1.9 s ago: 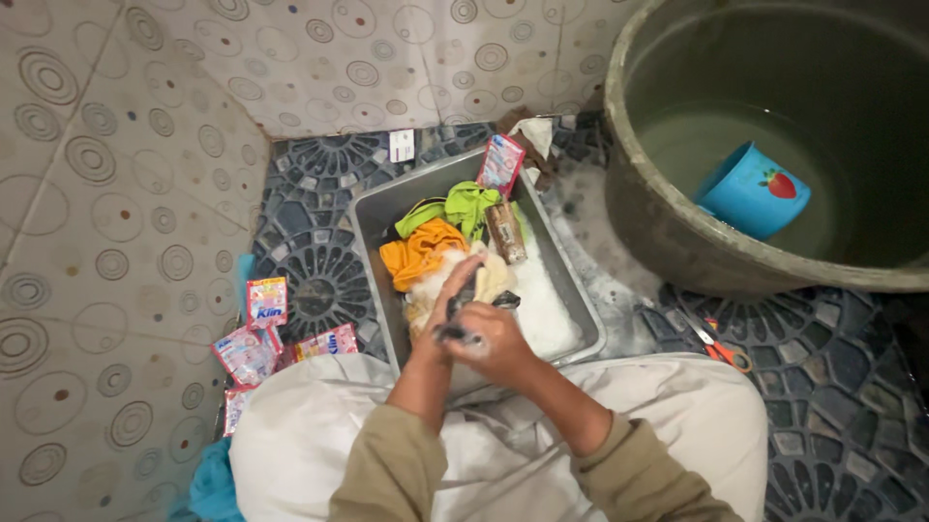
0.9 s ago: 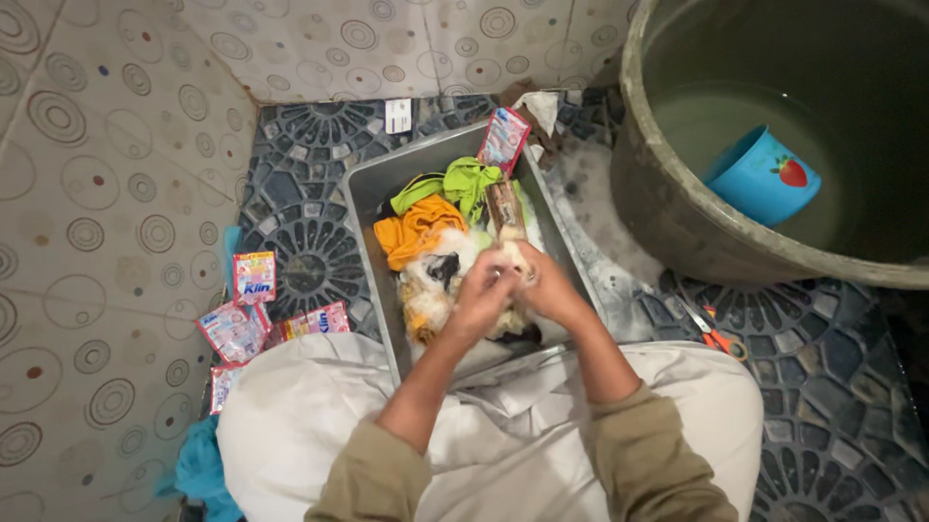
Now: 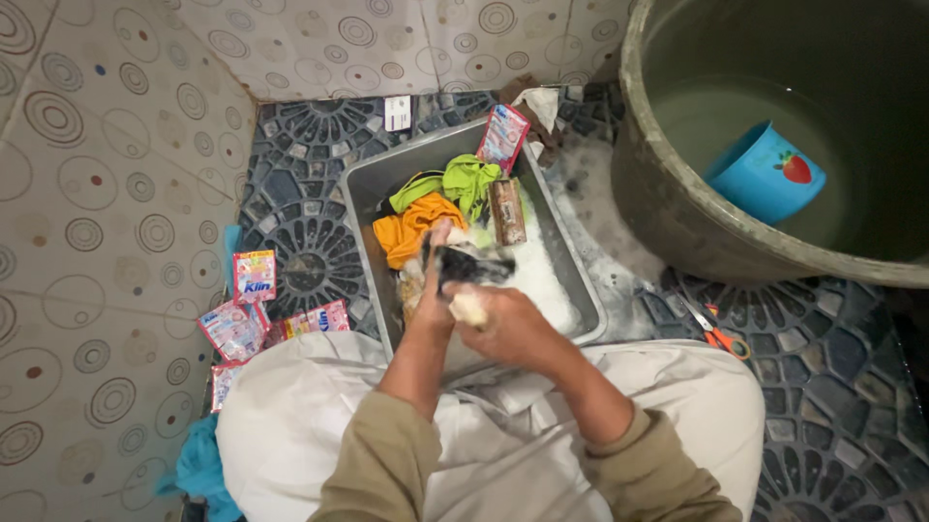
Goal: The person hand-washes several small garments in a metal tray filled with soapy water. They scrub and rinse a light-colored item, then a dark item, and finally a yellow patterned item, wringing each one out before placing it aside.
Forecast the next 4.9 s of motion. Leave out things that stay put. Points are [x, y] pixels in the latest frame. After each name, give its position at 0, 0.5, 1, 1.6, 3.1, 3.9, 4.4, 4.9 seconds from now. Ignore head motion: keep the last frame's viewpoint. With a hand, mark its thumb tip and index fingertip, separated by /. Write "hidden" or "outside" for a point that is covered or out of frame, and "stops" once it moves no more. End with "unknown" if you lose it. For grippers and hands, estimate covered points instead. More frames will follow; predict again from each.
black and cream sock: [467, 276] [492, 251] [504, 280] [499, 275] [488, 270] [516, 273] [511, 278] [577, 102]
left hand: [446, 234]/[468, 240] [475, 232]/[478, 225] [490, 243]/[504, 253] [460, 242]/[496, 252] [474, 253]/[466, 250] [534, 248]/[525, 250] [505, 245]/[487, 230] [456, 307]/[461, 295]
right hand: [466, 321]/[462, 286] [493, 297]/[507, 237] [501, 261]/[504, 259] [492, 297]/[490, 268] [509, 271]/[511, 243] [504, 304]/[509, 259] [498, 291]/[512, 263] [574, 128]/[607, 106]

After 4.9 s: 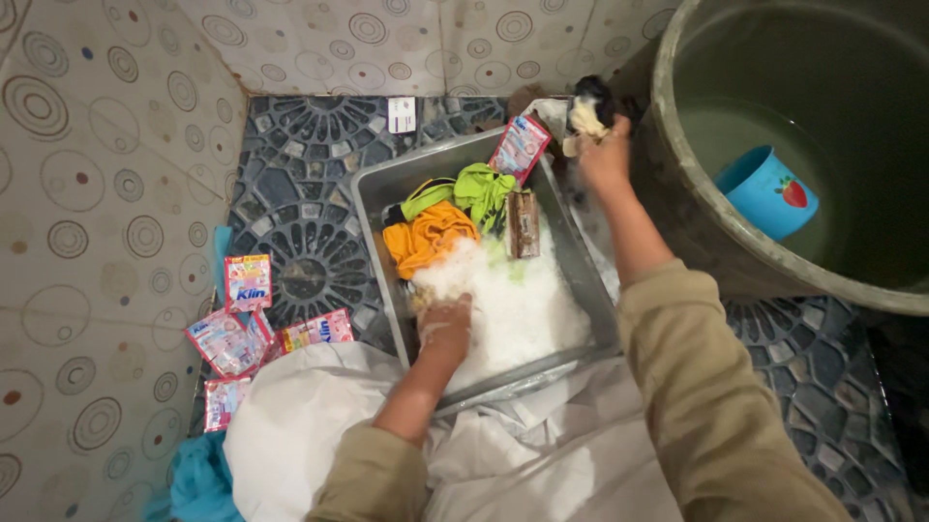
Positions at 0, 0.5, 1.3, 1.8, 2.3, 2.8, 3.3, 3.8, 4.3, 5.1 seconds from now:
black and cream sock: [588, 112] [564, 168] stops
tan and yellow patterned garment: [425, 300] [424, 297] [529, 280] [527, 336] [485, 313] [498, 312] [502, 337] [509, 313] [483, 319] [514, 329]
left hand: [461, 319]/[465, 306] [463, 316]/[472, 302] [517, 269]/[498, 228] [467, 332]/[463, 299] [468, 333]/[462, 309] [462, 287]/[489, 298] [483, 299]/[504, 284] [523, 313]/[521, 304] [468, 255]/[491, 252] [485, 291]/[464, 269]
right hand: [582, 137]/[615, 116] [552, 183]/[553, 180] [524, 263]/[511, 231] [548, 287]/[538, 258] [485, 367]/[484, 340] [501, 299]/[509, 278] [506, 299]/[516, 272] [523, 290]/[505, 287] [479, 343]/[478, 311] [526, 293]/[536, 265]

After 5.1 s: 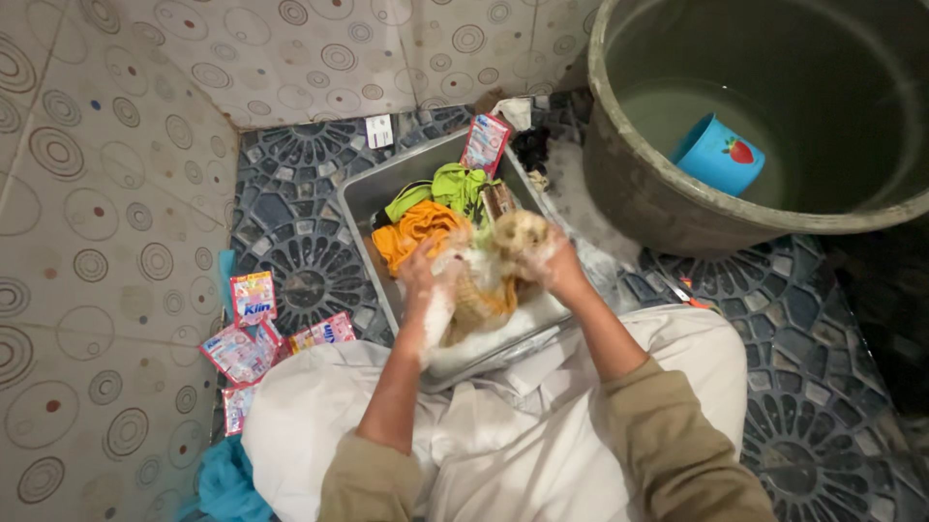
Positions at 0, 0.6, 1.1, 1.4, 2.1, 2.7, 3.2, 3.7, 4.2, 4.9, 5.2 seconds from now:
left hand: [462, 259]/[443, 244] [472, 263]/[482, 252] [459, 264]/[476, 255] [476, 277]/[482, 270] [473, 260]/[479, 243] [447, 244]/[474, 239] [451, 263]/[465, 253] [441, 253]/[475, 263] [503, 282]/[507, 279] [461, 254]/[479, 254] [477, 263]/[470, 249]
right hand: [502, 259]/[509, 235] [483, 261]/[494, 236] [481, 263]/[484, 261] [488, 271]/[480, 243] [498, 270]/[497, 221] [467, 263]/[473, 242] [463, 279]/[470, 260] [485, 269]/[483, 250] [505, 248]/[494, 243] [477, 287]/[479, 269] [483, 261]/[478, 229]

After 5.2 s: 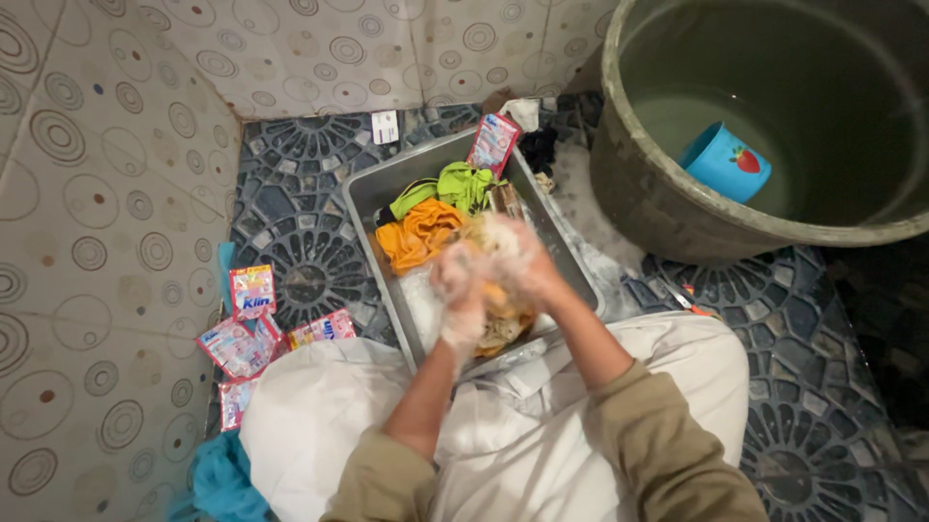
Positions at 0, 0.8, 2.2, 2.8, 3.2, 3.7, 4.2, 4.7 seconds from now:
tan and yellow patterned garment: [495, 287] [464, 298] [480, 300] [493, 294] [489, 294] [498, 287] [486, 279] [492, 292]
left hand: [483, 262]/[477, 246] [450, 235]/[481, 232] [452, 256]/[458, 248] [471, 267]/[467, 258] [477, 260]/[489, 257] [478, 268]/[487, 257] [471, 245]/[481, 233] [459, 239]/[488, 249]
right hand: [490, 260]/[486, 227] [468, 296]/[469, 285] [469, 344]/[448, 312] [482, 290]/[474, 249] [489, 283]/[487, 265] [497, 271]/[488, 227] [478, 259]/[496, 235] [477, 269]/[488, 255]

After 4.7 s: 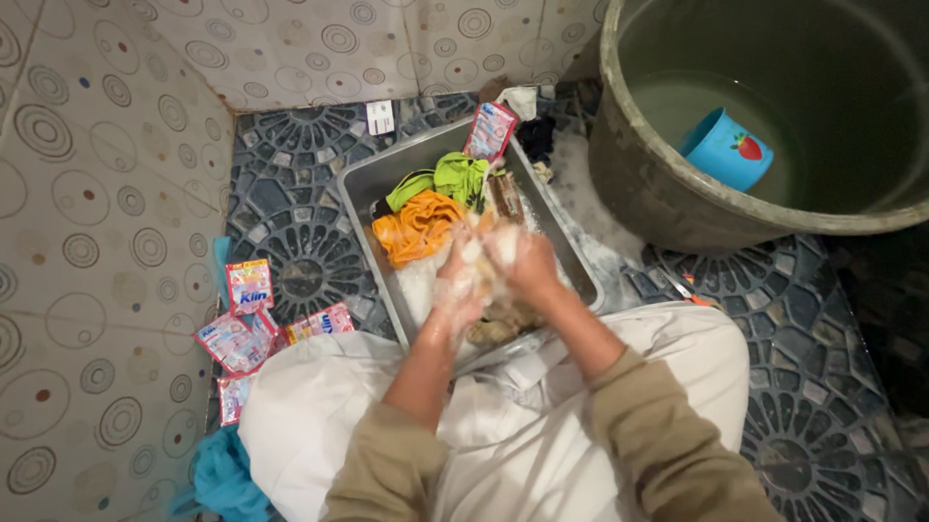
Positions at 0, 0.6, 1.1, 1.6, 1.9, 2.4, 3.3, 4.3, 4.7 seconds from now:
tan and yellow patterned garment: [491, 283] [486, 257] [496, 267] [468, 273] [497, 283] [478, 304] [478, 286] [465, 269] [489, 275]
left hand: [455, 230]/[485, 240] [446, 240]/[483, 248] [466, 243]/[488, 237] [457, 253]/[480, 243] [475, 253]/[474, 228] [456, 257]/[476, 256] [465, 232]/[482, 231] [460, 235]/[475, 222] [468, 251]/[479, 244]
right hand: [475, 259]/[485, 245] [481, 275]/[479, 247] [487, 235]/[498, 207] [461, 301]/[470, 271] [510, 272]/[500, 237] [446, 345]/[444, 318] [452, 310]/[463, 296] [441, 306]/[446, 277] [498, 245]/[502, 235]

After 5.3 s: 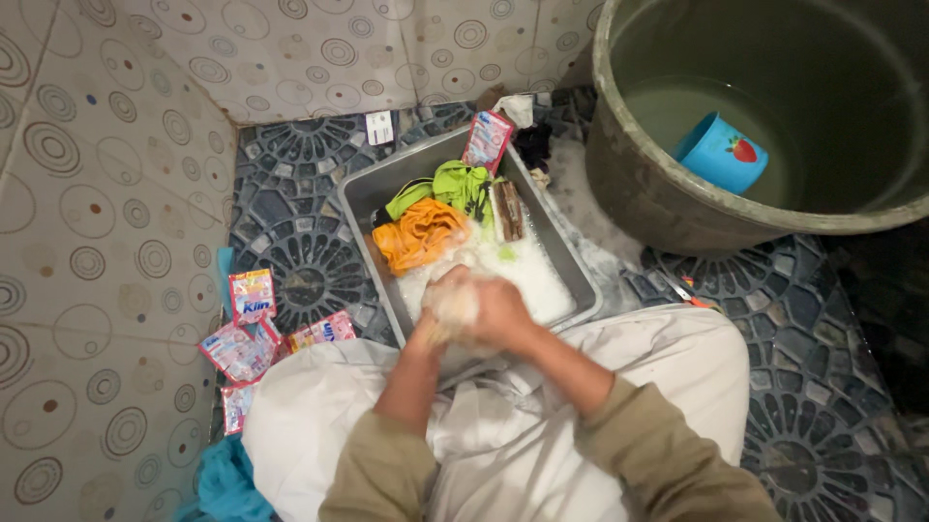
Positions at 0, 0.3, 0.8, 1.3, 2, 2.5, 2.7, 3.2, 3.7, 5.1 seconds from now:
tan and yellow patterned garment: [454, 306] [478, 283] [494, 300] [493, 288] [483, 274] [467, 270] [475, 269] [484, 301] [480, 292] [471, 283]
left hand: [456, 280]/[467, 271] [455, 279]/[465, 263] [466, 272]/[470, 267] [479, 258]/[490, 263] [474, 256]/[472, 255] [451, 241]/[472, 234] [468, 258]/[482, 252] [461, 261]/[488, 268] [461, 252]/[476, 255] [463, 233]/[470, 232]
right hand: [457, 330]/[458, 303] [484, 282]/[480, 251] [490, 284]/[491, 261] [506, 270]/[500, 255] [508, 269]/[504, 243] [464, 299]/[466, 260] [459, 298]/[465, 278] [462, 348]/[461, 326] [478, 310]/[469, 278] [463, 287]/[469, 253]

